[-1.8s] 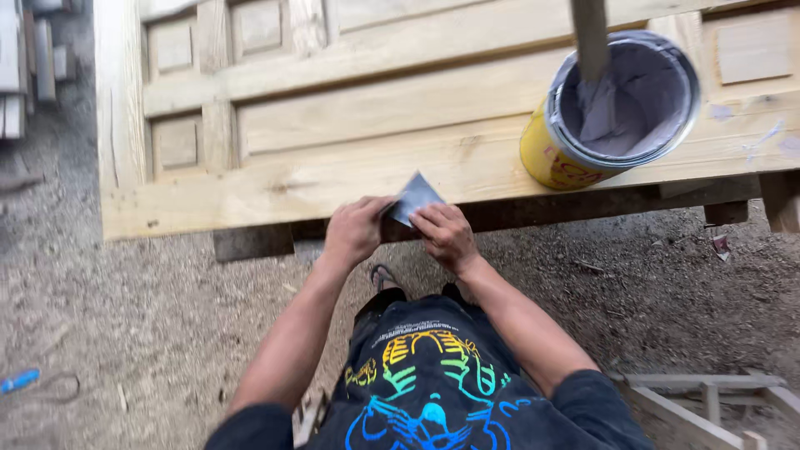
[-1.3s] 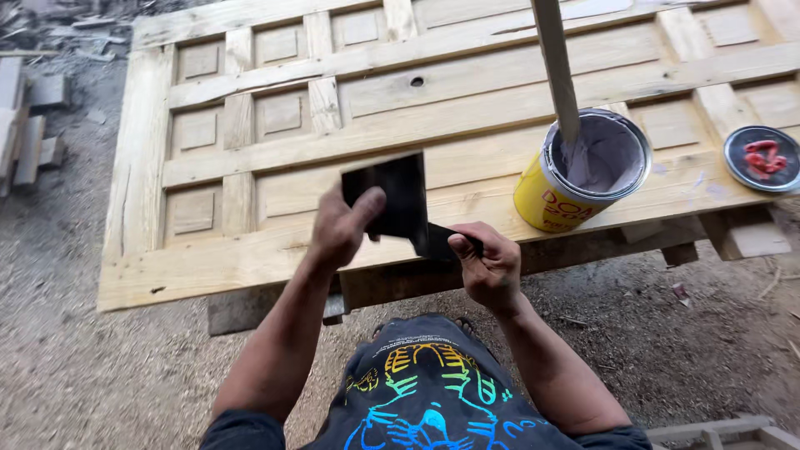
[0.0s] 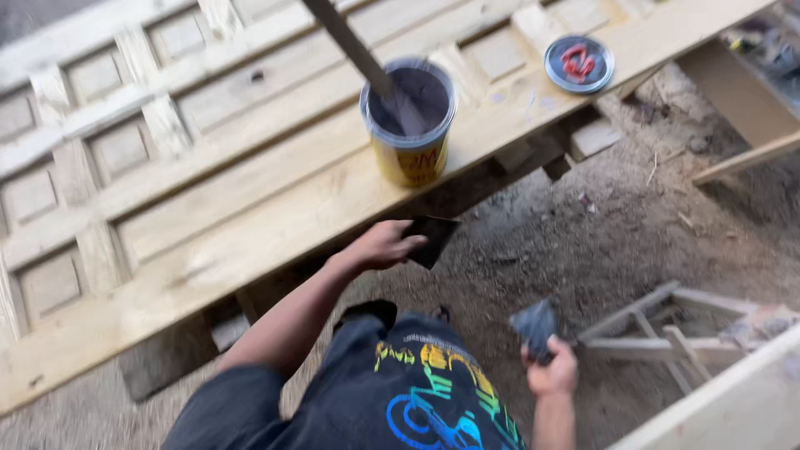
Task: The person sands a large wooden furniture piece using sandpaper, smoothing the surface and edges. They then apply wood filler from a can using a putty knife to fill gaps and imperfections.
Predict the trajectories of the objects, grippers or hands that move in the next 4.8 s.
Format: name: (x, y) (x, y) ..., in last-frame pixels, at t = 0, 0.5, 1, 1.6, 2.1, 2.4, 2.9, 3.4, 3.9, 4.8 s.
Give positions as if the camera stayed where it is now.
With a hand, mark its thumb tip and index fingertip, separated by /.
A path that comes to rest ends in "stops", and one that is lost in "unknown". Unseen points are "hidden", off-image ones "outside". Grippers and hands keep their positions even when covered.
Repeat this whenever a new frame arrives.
flat metal putty scraper: (430, 239) outside outside outside outside outside outside outside outside outside
flat metal putty scraper: (534, 328) (531, 289) (493, 185) (425, 105) (449, 128) (441, 112) (451, 102) (451, 117) (432, 99) (452, 102)
long wooden stirring stick: (350, 48) (368, 30) outside outside outside outside outside outside outside outside
left hand: (419, 236)/(410, 235) outside outside outside outside outside outside outside outside outside
right hand: (553, 333)/(549, 326) (546, 297)/(545, 287) (503, 196)/(507, 179) (438, 106)/(456, 90) (461, 131)/(476, 118) (449, 118)/(468, 105) (463, 106)/(468, 84) (460, 124)/(474, 112) (439, 108)/(456, 99) (463, 105)/(483, 102)

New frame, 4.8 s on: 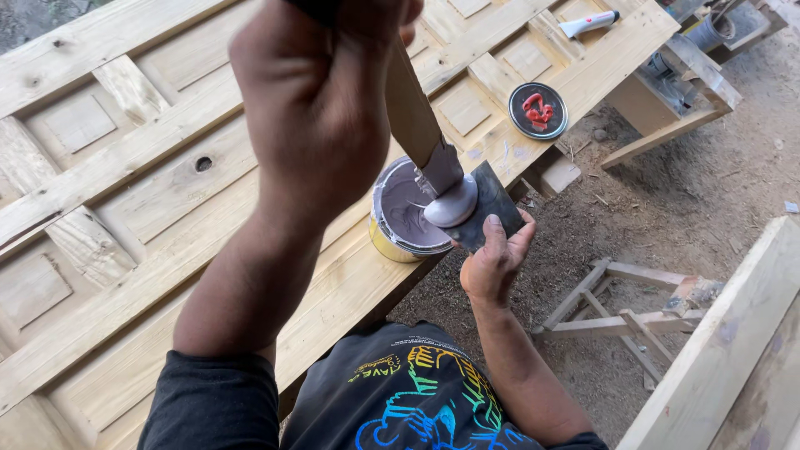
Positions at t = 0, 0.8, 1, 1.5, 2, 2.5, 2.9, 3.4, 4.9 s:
flat metal putty scraper: (319, 8) (444, 24) (459, 29) (428, 82) (460, 74) (528, 59) (499, 28) (438, 41) outside
flat metal putty scraper: (479, 209) (493, 214) (494, 208) (489, 232) (466, 227) (460, 226) (465, 201) (488, 176) outside
long wooden stirring stick: (406, 106) (406, 160) (418, 154) (396, 125) (360, 78) (438, 55) (439, 109) (402, 93) hidden
left hand: outside/(405, 15) (429, 61)/(436, 58) (448, 56)/(453, 59) (412, 96)/(420, 92) outside (481, 106)/(493, 74) (460, 57)/(470, 71) (409, 75)/(421, 87) outside
right hand: (496, 216)/(509, 205) (503, 215)/(486, 210) (505, 218)/(489, 212) (513, 237)/(509, 220) (487, 233)/(495, 215) (469, 225)/(478, 208) (488, 202)/(490, 185) (503, 181)/(487, 176) outside

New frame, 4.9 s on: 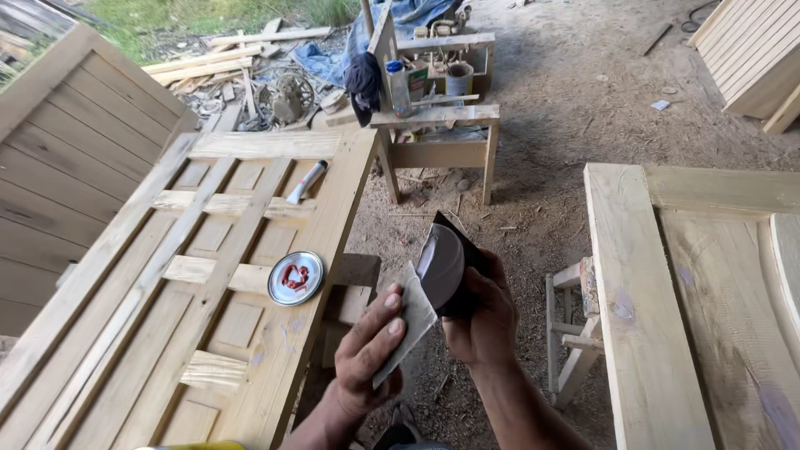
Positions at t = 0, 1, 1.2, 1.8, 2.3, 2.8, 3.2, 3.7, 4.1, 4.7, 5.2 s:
flat metal putty scraper: (408, 320) (289, 299) (292, 302) (297, 298) (260, 255) (379, 201) (509, 146) (566, 90) (584, 27) (636, 27) (696, 3)
flat metal putty scraper: (450, 265) (408, 266) (402, 263) (372, 267) (327, 255) (391, 212) (500, 189) (594, 128) (594, 84) (634, 61) (685, 42)
left hand: (405, 342)/(399, 320) (294, 311)/(292, 291) (296, 311)/(297, 292) (295, 307)/(297, 295) (257, 264)/(262, 253) (377, 207)/(388, 195) (493, 160)/(513, 151) (556, 98)/(576, 88) (575, 25)/(590, 26) (638, 15)/(645, 23) outside/(692, 6)
right hand: (476, 268)/(472, 248) (424, 244)/(405, 249) (419, 243)/(401, 249) (388, 245)/(370, 256) (344, 234)/(326, 244) (415, 199)/(400, 199) (523, 188)/(504, 183) (631, 120)/(612, 114) (626, 81)/(618, 82) (664, 63)/(657, 58) (718, 44)/(710, 45)

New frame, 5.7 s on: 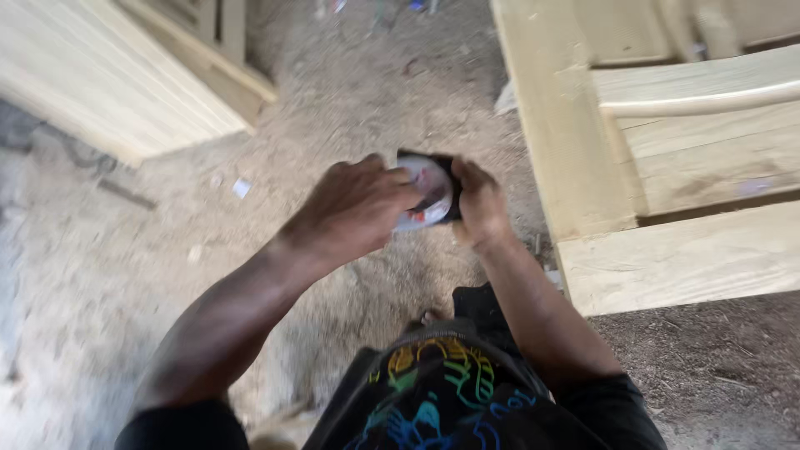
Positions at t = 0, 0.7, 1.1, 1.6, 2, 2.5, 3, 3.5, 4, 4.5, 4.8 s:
flat metal putty scraper: (410, 194) outside outside outside outside outside (600, 12) (626, 8) outside outside outside
flat metal putty scraper: (429, 190) (478, 40) outside outside outside outside (631, 42) (634, 34) outside outside outside
left hand: (393, 199)/(416, 196) outside (433, 10)/outside outside outside outside (581, 28)/(613, 5) (604, 18)/(628, 8) outside outside outside
right hand: (458, 161)/(424, 164) (517, 16)/(483, 2) outside outside outside outside (691, 37)/(660, 22) (682, 37)/(661, 29) outside outside outside

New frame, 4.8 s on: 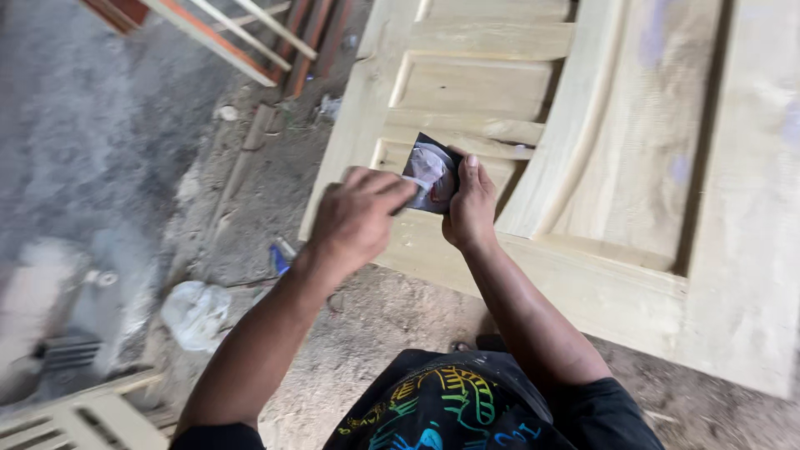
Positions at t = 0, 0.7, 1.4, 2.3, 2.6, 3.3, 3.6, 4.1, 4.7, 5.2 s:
flat metal putty scraper: (408, 193) (433, 171) (354, 160) (368, 170) (327, 152) (356, 159) (413, 170) (410, 145) (389, 129) (373, 210)
flat metal putty scraper: (431, 175) (442, 150) (415, 157) (412, 141) (397, 144) (408, 170) (434, 148) (443, 161) (421, 143) (398, 172)
left hand: (376, 214)/(403, 191) (400, 172)/(431, 155) (359, 186)/(366, 160) (366, 176)/(375, 160) (321, 169)/(322, 145) (350, 174)/(365, 155) (392, 178)/(413, 156) (415, 157)/(430, 134) (382, 147)/(396, 117) (374, 218)/(379, 199)
right hand: (472, 161)/(445, 155) (473, 123)/(445, 124) (453, 124)/(423, 126) (391, 82)/(401, 93) (419, 120)/(398, 126) (442, 153)/(423, 152) (463, 141)/(451, 138) (477, 133)/(455, 137) (450, 120)/(439, 109) (401, 137)/(403, 157)

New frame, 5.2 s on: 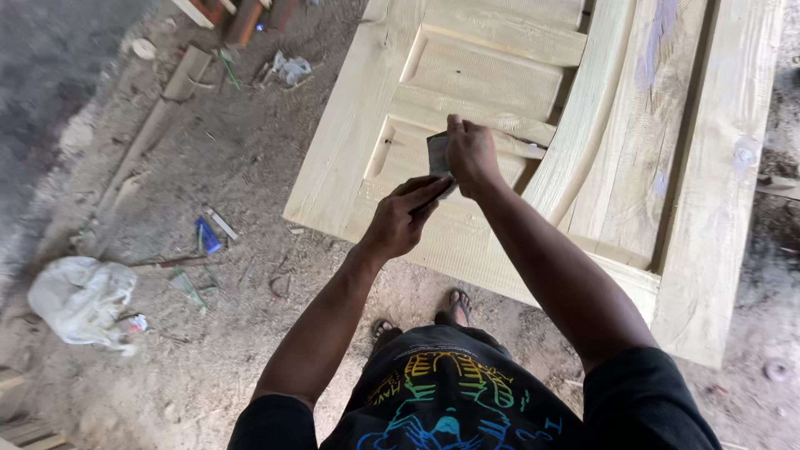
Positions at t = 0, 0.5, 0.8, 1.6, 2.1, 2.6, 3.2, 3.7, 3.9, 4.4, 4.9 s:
flat metal putty scraper: (438, 193) (400, 190) (372, 172) (486, 153) (468, 143) (517, 137) (526, 105) (470, 135) (486, 119) (529, 145) (506, 141)
flat metal putty scraper: (440, 154) (410, 165) (409, 188) (476, 147) (512, 142) (506, 133) (529, 110) (528, 144) (522, 132) (515, 130) (542, 135)
left hand: (435, 201)/(449, 181) (386, 214)/(405, 188) (374, 206)/(389, 183) (472, 162)/(493, 131) (473, 175)/(488, 137) (515, 165)/(535, 134) (507, 143)/(536, 107) (472, 171)/(486, 138) (488, 151)/(502, 118) (510, 165)/(537, 142) (505, 180)/(523, 148)
right hand: (454, 116)/(445, 137) (446, 166)/(416, 154) (456, 169)/(425, 158) (517, 128)/(489, 137) (555, 111)/(518, 108) (545, 110)/(512, 99) (582, 80)/(543, 83) (576, 125)/(555, 125) (567, 127)/(549, 120) (549, 128)/(524, 134) (582, 111)/(562, 125)

